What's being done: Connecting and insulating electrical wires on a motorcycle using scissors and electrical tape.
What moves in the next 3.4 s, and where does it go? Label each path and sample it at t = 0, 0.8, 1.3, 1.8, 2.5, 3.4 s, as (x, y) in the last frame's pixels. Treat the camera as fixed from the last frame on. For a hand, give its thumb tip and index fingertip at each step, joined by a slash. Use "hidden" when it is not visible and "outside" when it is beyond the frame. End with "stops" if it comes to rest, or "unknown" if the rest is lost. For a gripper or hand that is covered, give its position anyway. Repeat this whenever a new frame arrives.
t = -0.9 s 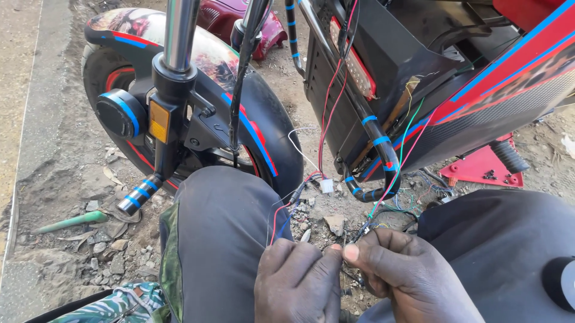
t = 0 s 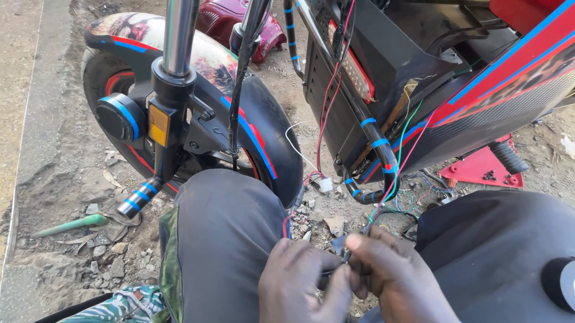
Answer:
red and green wire bundle with taped splice: (350, 253) (351, 247) (346, 252) (352, 247) (349, 245) (347, 231)
left hand: (342, 264)/(338, 270) (338, 254)/(337, 270) (341, 270)/(331, 277) (343, 264)/(334, 282) (339, 249)/(333, 272) (338, 240)/(344, 245)
right hand: (352, 244)/(357, 246) (361, 250)/(367, 269) (352, 260)/(356, 258) (355, 255)/(344, 235) (354, 252)/(340, 250) unknown

